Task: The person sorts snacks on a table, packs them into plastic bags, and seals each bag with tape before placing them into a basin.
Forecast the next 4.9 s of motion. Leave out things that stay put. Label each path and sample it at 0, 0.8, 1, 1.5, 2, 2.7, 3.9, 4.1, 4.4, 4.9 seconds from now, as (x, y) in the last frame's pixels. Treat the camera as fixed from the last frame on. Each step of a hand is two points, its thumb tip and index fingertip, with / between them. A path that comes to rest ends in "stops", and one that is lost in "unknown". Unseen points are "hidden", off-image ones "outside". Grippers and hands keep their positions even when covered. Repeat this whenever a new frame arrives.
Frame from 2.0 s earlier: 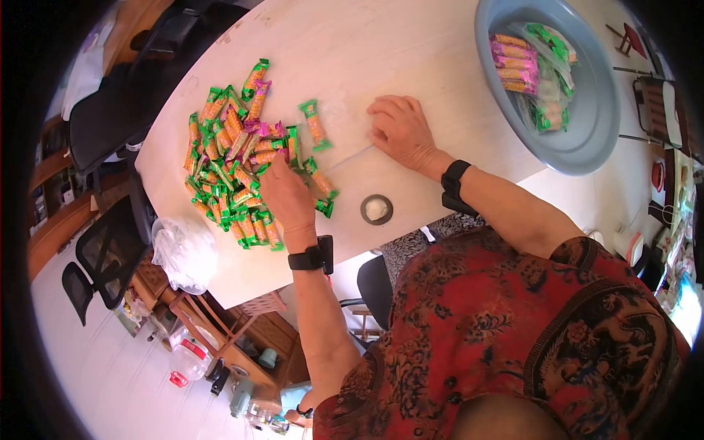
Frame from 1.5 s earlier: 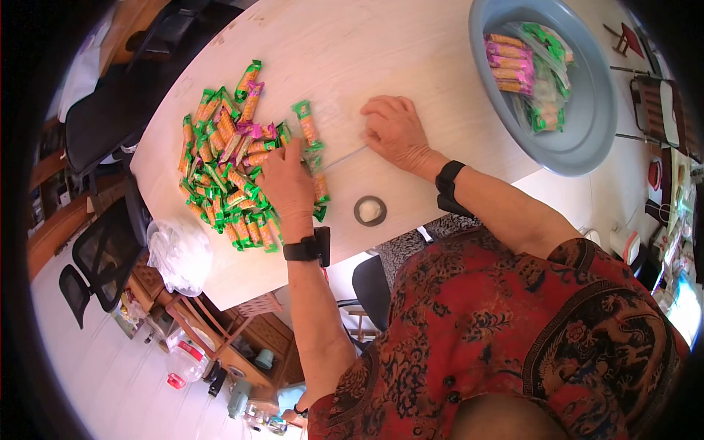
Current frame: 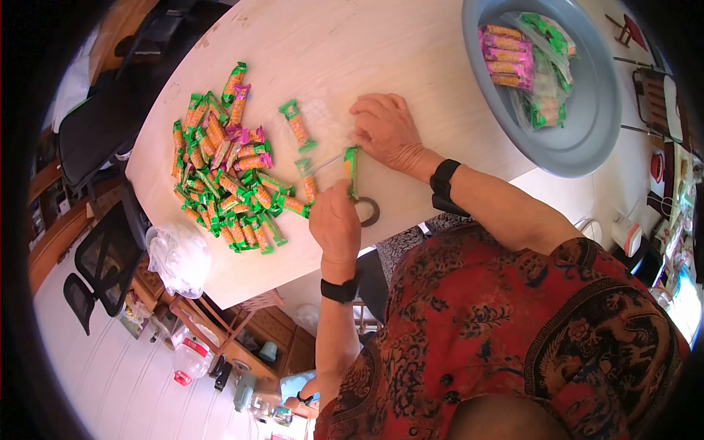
clear plastic bag: (320, 131) (321, 127) (321, 125) (322, 121) (315, 132) (316, 134) (318, 125) (318, 119) (316, 114) (325, 117)
green-wrapped snack: (297, 126) (297, 126) (297, 126) (281, 115) (291, 126) (291, 126) (291, 126) (291, 126) (291, 126) (276, 115)
green-wrapped snack: (351, 173) (321, 130) (319, 126) (299, 114) (304, 119) (304, 119) (304, 119) (304, 119) (304, 119) (287, 106)
green-wrapped snack: (308, 181) hidden hidden hidden (307, 181) (343, 189) (340, 136) (335, 122) (325, 114) (301, 99)
left hand: (345, 197)/(348, 181) (330, 156)/(317, 144) (332, 148)/(313, 126) (321, 136)/(310, 112) (300, 187)/(283, 170) (344, 199)/(335, 197) (348, 161)/(341, 146) (341, 145)/(334, 129) (343, 138)/(339, 124) (324, 126)/(322, 115)

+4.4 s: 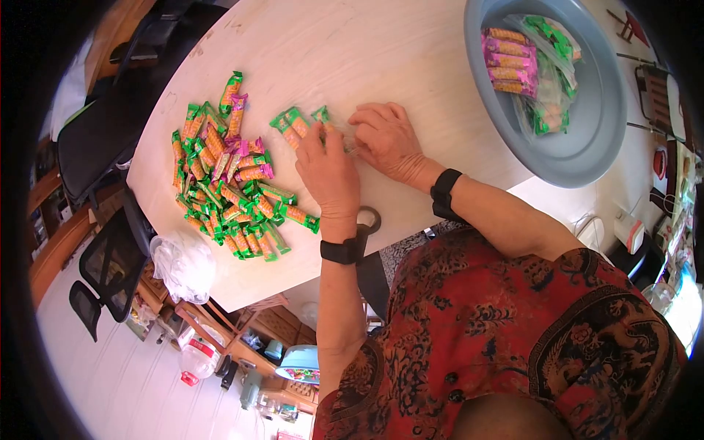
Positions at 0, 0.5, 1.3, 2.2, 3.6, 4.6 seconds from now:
clear plastic bag: (316, 124) (325, 127) (311, 139) (309, 141) (311, 135) (311, 127)
green-wrapped snack: (289, 135) (275, 126) (283, 144) stops
green-wrapped snack: (301, 126) (285, 116) (290, 134) stops
green-wrapped snack: (324, 124) (299, 109) (304, 122) stops
green-wrapped snack: (298, 217) (298, 217) (300, 215) (344, 158) (347, 149) (327, 120)
left hand: (343, 148)/(338, 134) (324, 136)/(321, 125) (323, 226)/(303, 212) (356, 184)/(352, 174) (367, 178)/(342, 141) (338, 147)/(325, 116)

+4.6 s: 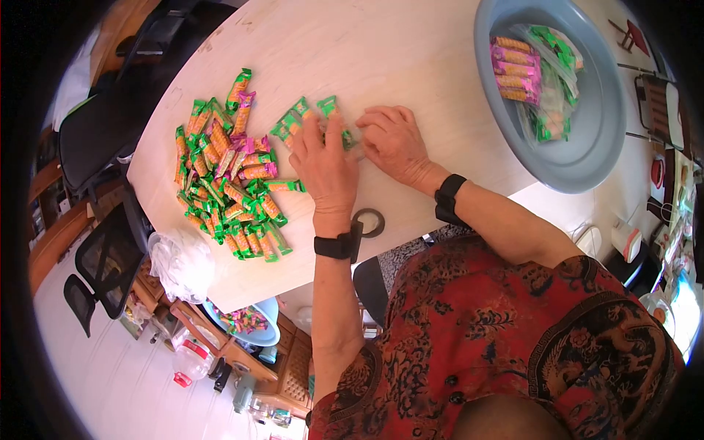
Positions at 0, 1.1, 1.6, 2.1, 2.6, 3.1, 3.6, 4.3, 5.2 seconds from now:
green-wrapped snack: (284, 186) (285, 184) (287, 197) (347, 175) (323, 157) (317, 154) (288, 141) stops
green-wrapped snack: hidden (235, 196) (235, 196) (235, 196) (235, 196) (235, 196) (235, 196) (230, 197) (346, 179)
left hand: (344, 149)/(333, 117) (310, 198)/(290, 182) (316, 209)/(311, 201) (366, 204)/(365, 196) (343, 182)/(343, 173) (342, 178)/(342, 171) (310, 158)/(305, 146) (262, 202)/(246, 191) (360, 210)/(356, 196)
right hand: (367, 142)/(368, 138) (362, 149)/(364, 139) stops

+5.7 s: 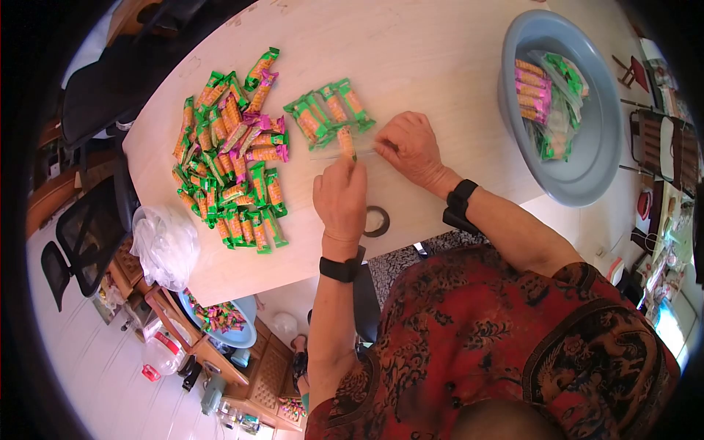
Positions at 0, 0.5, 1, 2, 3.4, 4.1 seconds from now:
green-wrapped snack: (345, 142) (330, 119) (322, 107) (325, 111) (325, 111) (320, 105)
green-wrapped snack: (275, 192) (275, 192) (275, 192) (359, 185) (353, 124) (339, 104)
left hand: (358, 176)/(361, 163) (345, 144)/(344, 133) (332, 143)/(324, 117) (357, 212)/(365, 190) (354, 148)/(353, 129) (345, 126)/(347, 104)

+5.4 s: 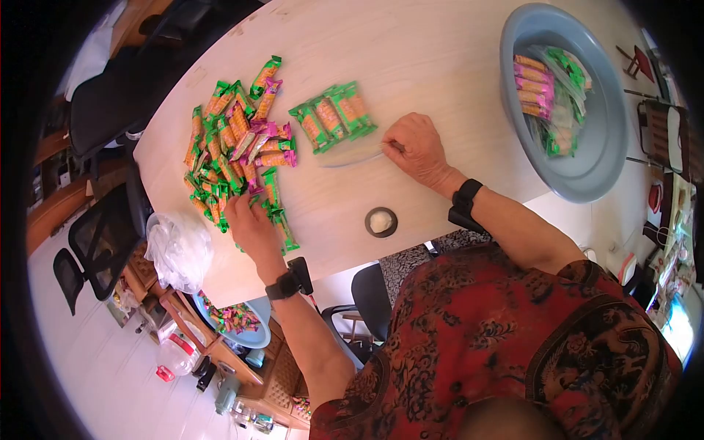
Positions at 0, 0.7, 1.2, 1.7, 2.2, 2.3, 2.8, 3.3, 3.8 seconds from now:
clear plastic bag: (338, 126) (341, 127) (341, 126) (340, 124) (341, 120) (342, 119) (339, 109) stops
green-wrapped snack: (311, 129) (311, 129) (311, 129) (311, 129) (311, 129) (311, 129) (311, 129) (305, 116) (308, 119)
green-wrapped snack: (244, 198) (368, 165) (367, 160) (371, 142) (378, 126) (377, 122) (363, 106) (358, 104) (356, 105)
left hand: (253, 205)/(247, 193) (372, 202)/(376, 187) (368, 195)/(369, 181) (375, 180)/(375, 171) (381, 152)/(384, 147) (380, 146)/(382, 141) (373, 123)/(374, 111) (352, 123)/(354, 108) (354, 136)/(363, 103)

